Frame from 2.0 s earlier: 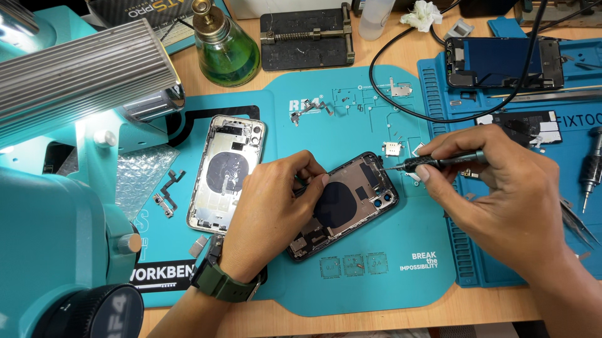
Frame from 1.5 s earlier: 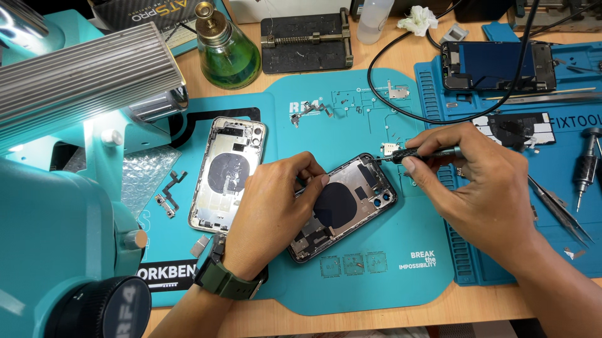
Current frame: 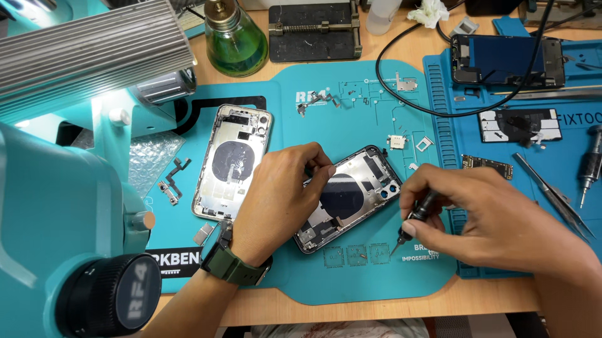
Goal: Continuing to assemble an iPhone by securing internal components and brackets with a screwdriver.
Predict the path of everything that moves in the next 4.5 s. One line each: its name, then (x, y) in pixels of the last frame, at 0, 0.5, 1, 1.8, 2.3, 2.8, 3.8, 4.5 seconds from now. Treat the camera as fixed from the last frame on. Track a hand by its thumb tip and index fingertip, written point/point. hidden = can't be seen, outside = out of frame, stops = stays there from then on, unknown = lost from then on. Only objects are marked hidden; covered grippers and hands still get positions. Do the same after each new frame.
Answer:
precision screwdriver with black grip: (417, 216) (410, 208) (425, 145) (421, 145) (422, 146) (422, 146) (377, 180) (370, 177)
right hand: (406, 232)/(405, 225) (403, 223)/(396, 209) (420, 156)/(437, 150) (416, 155)/(432, 150) (416, 154)/(431, 152) (416, 154)/(432, 156) (380, 200)/(385, 194) (372, 193)/(379, 190)

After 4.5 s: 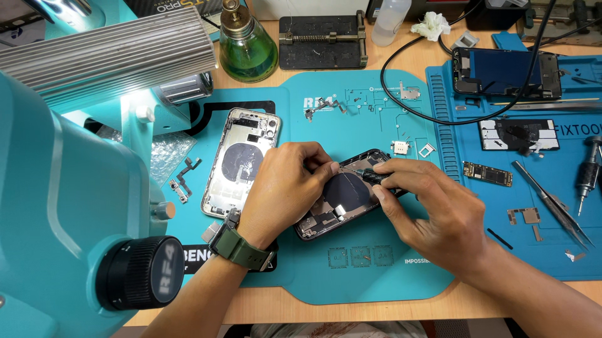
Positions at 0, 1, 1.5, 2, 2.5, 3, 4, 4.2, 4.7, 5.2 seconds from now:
precision screwdriver with black grip: (376, 177) (375, 177) (375, 177) (374, 176) (374, 177) (372, 180) (373, 176) (369, 174) stops
right hand: (378, 194)/(385, 190) (377, 193)/(384, 190) (378, 194)/(384, 191) (379, 194)/(383, 189) (377, 194)/(382, 190) (372, 198)/(374, 193) (355, 199)/(368, 172) (357, 188)/(371, 181) (362, 193)/(363, 181) (365, 195)/(360, 182)

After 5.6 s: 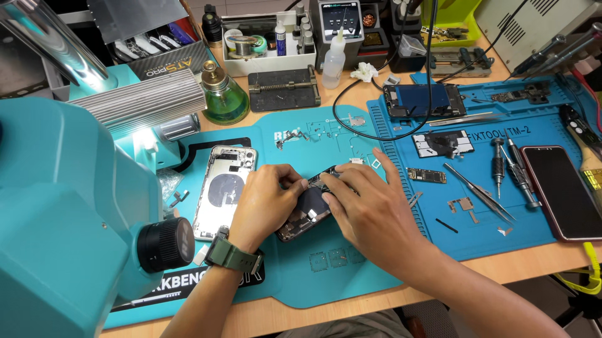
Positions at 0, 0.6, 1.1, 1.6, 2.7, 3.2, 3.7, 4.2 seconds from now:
dark iPhone rear housing: (311, 203) (315, 203) (314, 202) (313, 203) (326, 194) (350, 209) (353, 213) (359, 206)
precision screwdriver with black grip: (325, 186) (339, 192) (341, 190) (334, 191) (392, 160) (418, 167) (410, 169) (427, 161)
left hand: (303, 186)/(303, 202) (297, 186)/(303, 202) (295, 176)/(283, 205) (294, 169)/(305, 201) (306, 171)/(314, 188) (328, 182)/(347, 191) (332, 192)/(351, 196) (334, 185)/(354, 183)
right hand: (330, 201)/(323, 186) (335, 204)/(328, 185) (339, 201)/(334, 174) (331, 206)/(328, 187) (384, 168)/(395, 152) (435, 162)/(452, 134) (425, 165)/(442, 139) (444, 157)/(464, 136)

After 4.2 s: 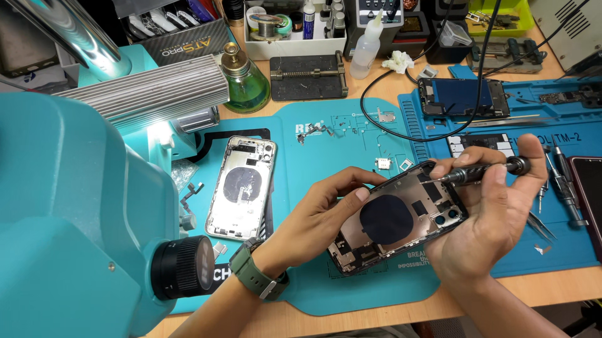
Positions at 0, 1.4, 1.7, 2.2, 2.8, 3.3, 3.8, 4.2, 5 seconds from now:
dark iPhone rear housing: (392, 218) (311, 145) (302, 146) (304, 152) (334, 174) (337, 176) (337, 176) (337, 176) (348, 183)
precision screwdriver with black grip: (475, 173) (430, 200) (412, 213) (410, 215) (482, 198) (471, 193) (462, 192) (460, 191) (457, 187)
left hand: (366, 192)/(386, 190) (314, 168)/(345, 139) (312, 163)/(342, 144) (314, 162)/(340, 144) (372, 207)/(374, 176) (357, 198)/(380, 173) (347, 197)/(381, 173) (344, 196)/(380, 173) (356, 206)/(383, 173)
right hand: (500, 172)/(523, 147) (425, 210)/(449, 192) (408, 224)/(429, 200) (405, 227)/(424, 202) (482, 205)/(523, 188) (462, 202)/(505, 188) (456, 200)/(496, 187) (453, 200)/(491, 187) (451, 195)/(489, 183)

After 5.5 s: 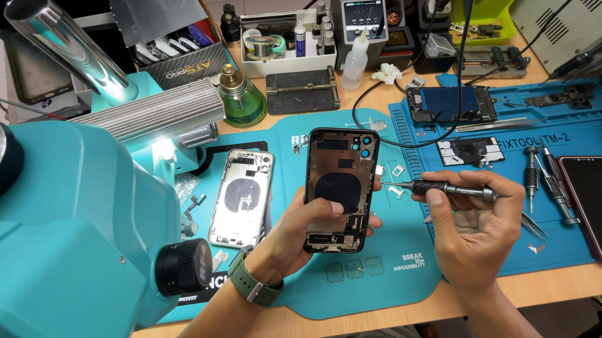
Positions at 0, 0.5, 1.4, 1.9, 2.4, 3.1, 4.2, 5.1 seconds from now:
dark iPhone rear housing: (340, 191) (339, 190) (335, 188) (335, 188) (335, 187) (313, 173) (370, 219) (369, 218)
precision screwdriver with black grip: (439, 189) (441, 188) (437, 190) (436, 189) (438, 189) (547, 211) (403, 224) (401, 222)
left hand: (346, 211)/(372, 180) (345, 212)/(374, 187) (337, 205)/(374, 182) (336, 205)/(371, 181) (338, 203)/(372, 181) (308, 174)/(346, 175) (350, 188)/(396, 197) (347, 187)/(390, 198)
right hand: (435, 196)/(466, 183) (436, 197)/(468, 183) (433, 197)/(466, 185) (432, 197)/(465, 185) (435, 197)/(467, 184) (565, 223)/(572, 224) (402, 237)/(432, 239) (397, 237)/(428, 237)

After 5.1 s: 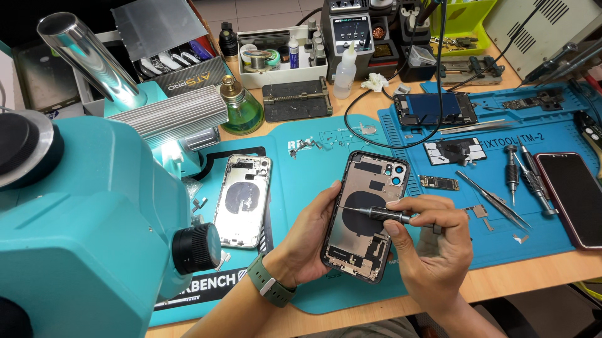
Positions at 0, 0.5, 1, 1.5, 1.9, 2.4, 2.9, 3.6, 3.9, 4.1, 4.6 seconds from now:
dark iPhone rear housing: (364, 215) (363, 214) (358, 209) (356, 213) (357, 214) (358, 211) (361, 210) (360, 212) (360, 212) (359, 212) (346, 214)
precision screwdriver with black grip: (393, 216) (392, 217) (379, 217) (377, 218) (379, 218) (376, 216) (378, 215) (377, 214) (377, 215) stops
left hand: (343, 187)/(382, 196) (342, 186)/(384, 195) (337, 183)/(382, 190) (336, 187)/(379, 193) (336, 188)/(378, 195) (337, 185)/(378, 188) (341, 186)/(383, 191) (340, 186)/(383, 194) (339, 186)/(381, 191) (337, 188)/(375, 192) (327, 189)/(346, 193)
right hand: (390, 230)/(418, 228) (384, 228)/(395, 207) (378, 233)/(372, 209) (378, 239)/(378, 204) (386, 234)/(384, 205) (382, 234)/(383, 198) (384, 231)/(383, 206) (382, 227)/(381, 211) (382, 227)/(380, 205) (387, 229)/(381, 203) (381, 233)/(385, 200)

